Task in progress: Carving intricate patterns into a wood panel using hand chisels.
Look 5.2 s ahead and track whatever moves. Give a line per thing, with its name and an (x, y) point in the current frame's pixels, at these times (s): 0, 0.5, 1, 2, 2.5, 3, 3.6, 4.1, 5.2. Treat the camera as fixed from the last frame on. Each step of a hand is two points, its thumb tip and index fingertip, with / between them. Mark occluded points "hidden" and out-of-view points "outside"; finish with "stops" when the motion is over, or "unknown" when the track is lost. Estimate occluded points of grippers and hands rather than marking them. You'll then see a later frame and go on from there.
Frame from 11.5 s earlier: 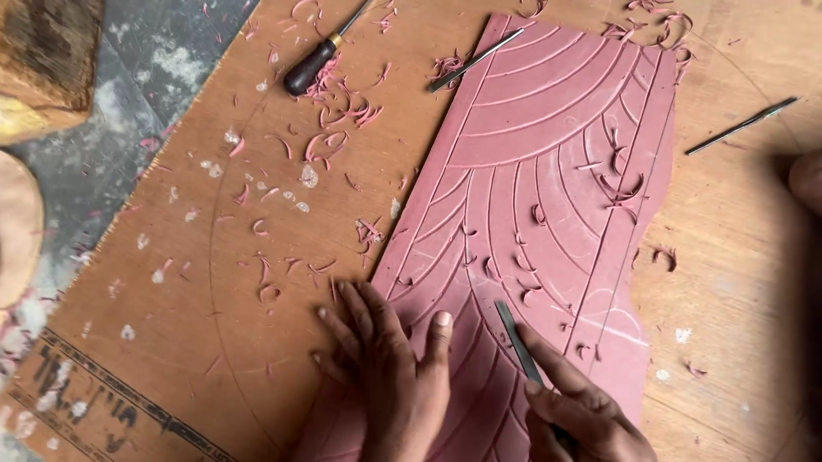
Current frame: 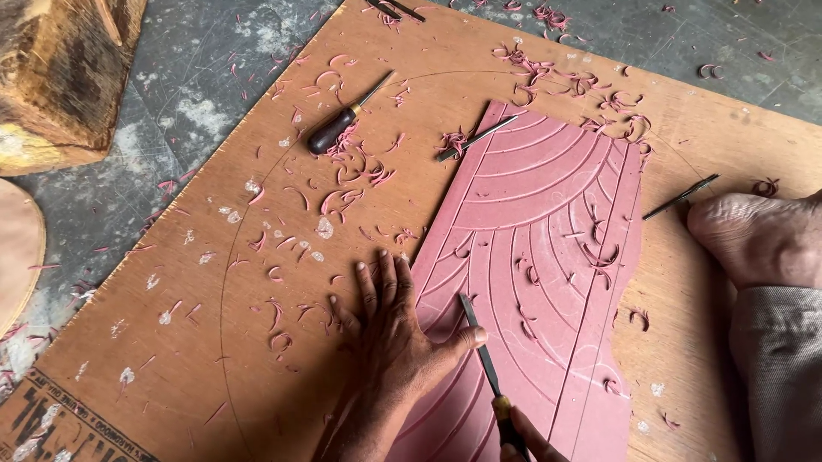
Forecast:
long chisel with black handle and brass collar: hidden hidden (501, 390) (516, 321) (494, 369) (484, 359) (483, 360) (500, 339) (485, 335)
left hand: (484, 343)/(396, 254) (470, 312)/(391, 254) (494, 345)/(400, 239) (472, 299)/(396, 237) (487, 330)/(410, 230) (481, 315)/(411, 232) (477, 312)/(409, 230) (467, 280)/(411, 230) (480, 287)/(411, 227)

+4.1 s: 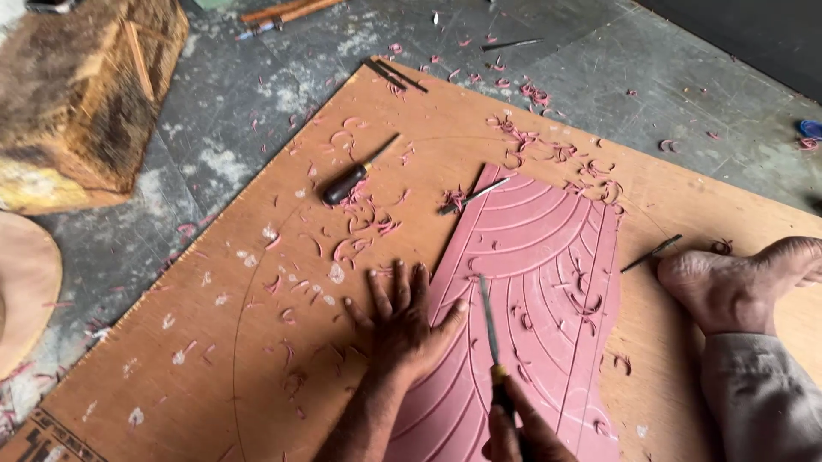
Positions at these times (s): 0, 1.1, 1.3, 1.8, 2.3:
long chisel with black handle and brass collar: (497, 366) (483, 362) (510, 335) (491, 373) (487, 362)
left hand: (469, 307)/(416, 263) (480, 314)/(417, 260) (491, 317)/(420, 257) (488, 329)/(420, 259) (486, 320)/(422, 257)
right hand: (493, 406)/(507, 381) (481, 396)/(493, 376) (502, 368)/(514, 345) (493, 411)/(504, 386) (490, 394)/(500, 376)

